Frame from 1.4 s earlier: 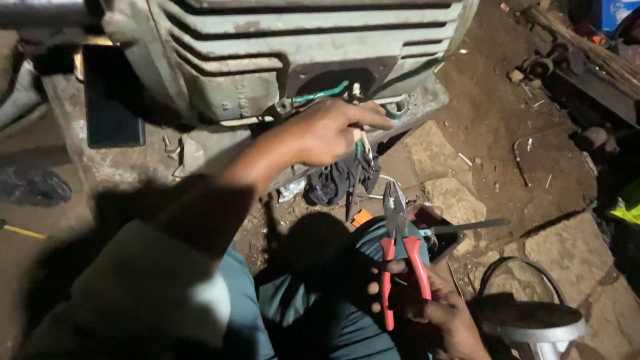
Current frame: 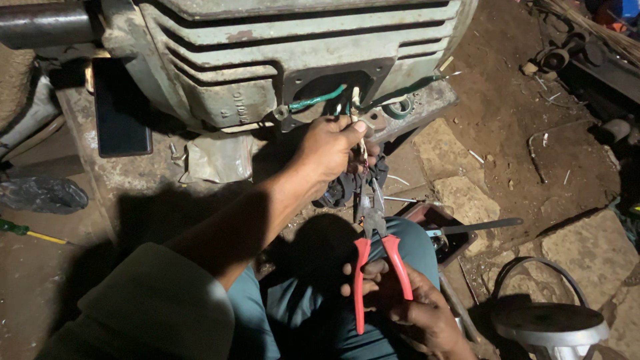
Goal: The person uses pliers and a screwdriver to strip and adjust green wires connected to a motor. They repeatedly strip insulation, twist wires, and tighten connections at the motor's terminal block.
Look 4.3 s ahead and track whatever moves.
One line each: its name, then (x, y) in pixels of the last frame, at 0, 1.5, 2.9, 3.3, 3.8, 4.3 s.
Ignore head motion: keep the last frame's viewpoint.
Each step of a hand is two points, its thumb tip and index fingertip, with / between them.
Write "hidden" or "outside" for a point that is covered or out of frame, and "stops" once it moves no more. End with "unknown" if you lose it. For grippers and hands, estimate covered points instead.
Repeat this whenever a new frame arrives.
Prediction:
red-handled pliers: (377, 245) (382, 241) (382, 228) (389, 233) (438, 208) (437, 98)
white-sleeved motor wire: (360, 140) (362, 142) (363, 140) (361, 143) (363, 138) (360, 123)
left hand: (363, 124)/(372, 133) (366, 129)/(371, 140) (371, 124)/(381, 129) (370, 128)/(375, 140) (369, 122)/(375, 133) (374, 250)/(356, 231)
right hand: (401, 321)/(368, 271) (379, 307)/(378, 286) (409, 304)/(372, 251) (417, 305)/(403, 277) (447, 247)/(430, 220) (426, 112)/(438, 98)

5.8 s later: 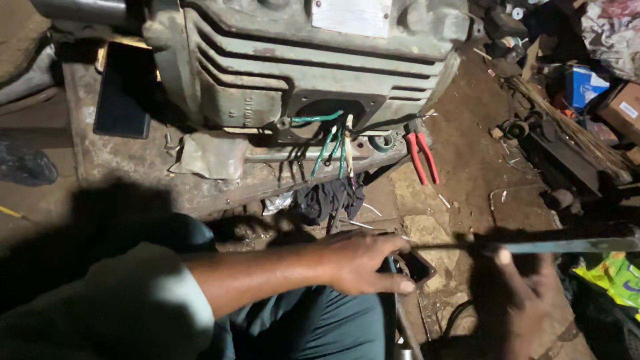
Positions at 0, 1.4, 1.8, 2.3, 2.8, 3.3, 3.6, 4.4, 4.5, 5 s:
hacksaw blade: (520, 247) (416, 211) (447, 174) (378, 152) (400, 193) (361, 201) (337, 204) (368, 198) (373, 193) (392, 203)
white-sleeved motor wire: (348, 155) (348, 155) (346, 167) (365, 160) (371, 167) (370, 164) (371, 164) (377, 157) (376, 157) (366, 162)
left hand: (409, 288)/(405, 252) (350, 168)/(405, 157) (361, 157)/(365, 152) (358, 158)/(362, 151) (350, 161)/(379, 147) (363, 171)/(377, 153) (369, 173)/(381, 152) (372, 158)/(359, 160) (369, 155)/(363, 158) (358, 157)/(367, 150)
right hand: (501, 254)/(510, 238) (414, 244)/(412, 236) (421, 190)/(416, 185) (369, 174)/(389, 153) (425, 208)/(436, 189) (372, 207)/(368, 205) (358, 207)/(360, 199) (375, 209)/(362, 213) (375, 212)/(369, 208) (408, 191)/(399, 196)

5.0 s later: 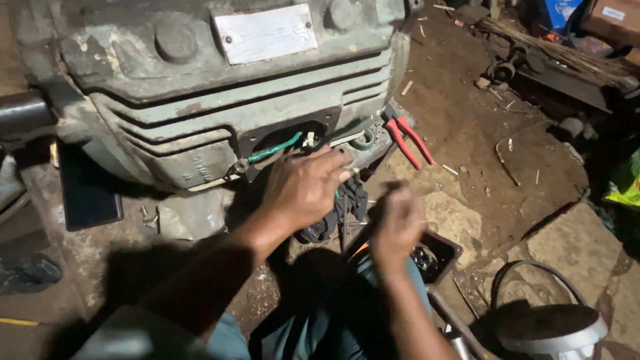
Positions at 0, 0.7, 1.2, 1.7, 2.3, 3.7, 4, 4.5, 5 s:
red-handled pliers: (404, 135) (404, 135) (404, 135) (404, 135) (443, 162) (378, 259) (376, 258) (381, 271) (369, 279)
hacksaw blade: (375, 225) (506, 207) (462, 255) (449, 263) (410, 285) stops
white-sleeved motor wire: (346, 174) (326, 177) (332, 186) (334, 185) (328, 185) (320, 186) (321, 186) (322, 190) (323, 191)
left hand: (337, 171)/(344, 161) (337, 200)/(336, 183) (338, 194)/(336, 180) (326, 187)/(338, 180) (323, 189)/(335, 176) (315, 190)/(331, 187) (316, 190)/(331, 186) (305, 193)/(336, 185) (309, 191)/(337, 184)
right hand: (400, 187)/(394, 194) (508, 199)/(498, 205) (477, 251)/(472, 246) (429, 186)/(449, 166) (431, 204)/(426, 194) (417, 303)/(386, 288) (413, 303)/(385, 280) (424, 324)/(379, 287) (388, 332)/(361, 293)

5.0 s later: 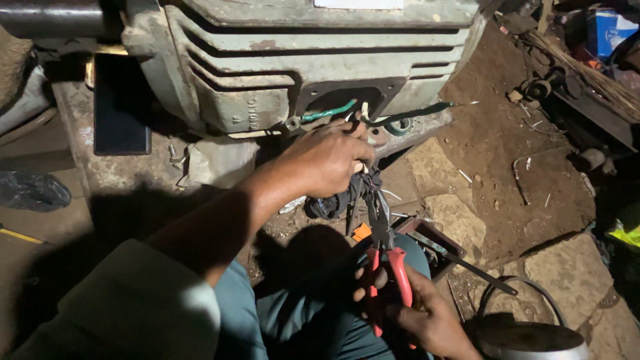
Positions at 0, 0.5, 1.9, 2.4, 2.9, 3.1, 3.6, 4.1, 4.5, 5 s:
red-handled pliers: (386, 260) (381, 254) (385, 255) (387, 246) (429, 241) (397, 267) (397, 255) (403, 266) (408, 240) (404, 240)
right hand: (395, 314)/(374, 273) (390, 309)/(376, 280) (400, 310)/(379, 276) (398, 304)/(380, 264) (431, 309)/(408, 263) (416, 327)/(385, 285) (418, 306)/(404, 280) (416, 323)/(393, 285) (420, 297)/(415, 246) (414, 293)/(410, 240)

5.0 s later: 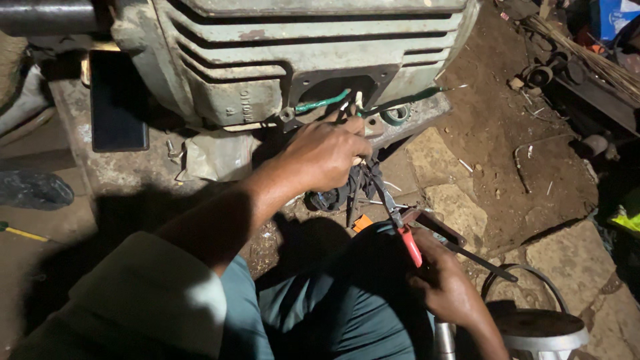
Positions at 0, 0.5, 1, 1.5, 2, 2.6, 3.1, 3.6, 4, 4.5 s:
red-handled pliers: (402, 229) (421, 193) (398, 256) (393, 240) (383, 238) (396, 262) (388, 262) (395, 250) (408, 273) (397, 253)
left hand: (330, 161)/(366, 158) (333, 161)/(367, 159) (341, 161)/(369, 154) (342, 161)/(368, 155) (334, 159)/(366, 159) (344, 151)/(376, 149) (350, 158)/(369, 155) (342, 162)/(368, 158) (342, 156)/(373, 155) (336, 157)/(370, 154)
right hand: (413, 282)/(409, 229) (433, 224)/(428, 197) (435, 304)/(396, 268) (427, 283)/(385, 245) (379, 290)/(370, 255) (423, 328)/(381, 286) (409, 315)/(381, 280) (423, 304)/(401, 275) (432, 313)/(413, 294) (410, 314)/(400, 260)

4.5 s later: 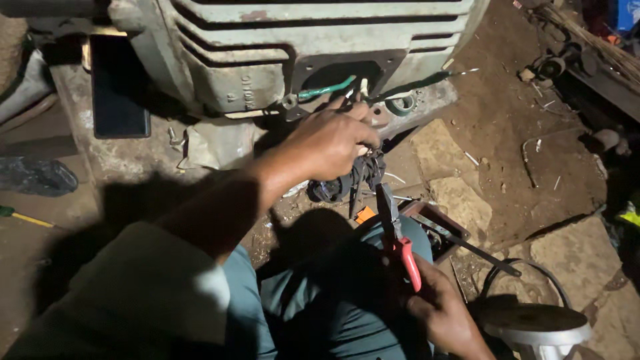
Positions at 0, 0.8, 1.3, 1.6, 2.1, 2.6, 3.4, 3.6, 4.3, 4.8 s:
red-handled pliers: (399, 245) (402, 258) (373, 241) (374, 231) (395, 248) (405, 288) (394, 240) (393, 243) (420, 282) (397, 264)
left hand: (340, 147)/(374, 145) (349, 148)/(379, 149) (353, 151)/(377, 145) (348, 152)/(374, 148) (353, 156)/(376, 151) (346, 151)/(377, 148) (344, 149)/(376, 146) (347, 150)/(376, 149) (350, 150)/(374, 147) (356, 151)/(370, 148)
right hand: (411, 305)/(402, 252) (416, 325)/(388, 294) (384, 300)/(372, 247) (381, 291)/(370, 239) (412, 308)/(406, 290) (405, 334)/(392, 303) (416, 297)/(393, 265) (404, 303)/(397, 279) (424, 337)/(406, 308) (421, 317)/(390, 281)

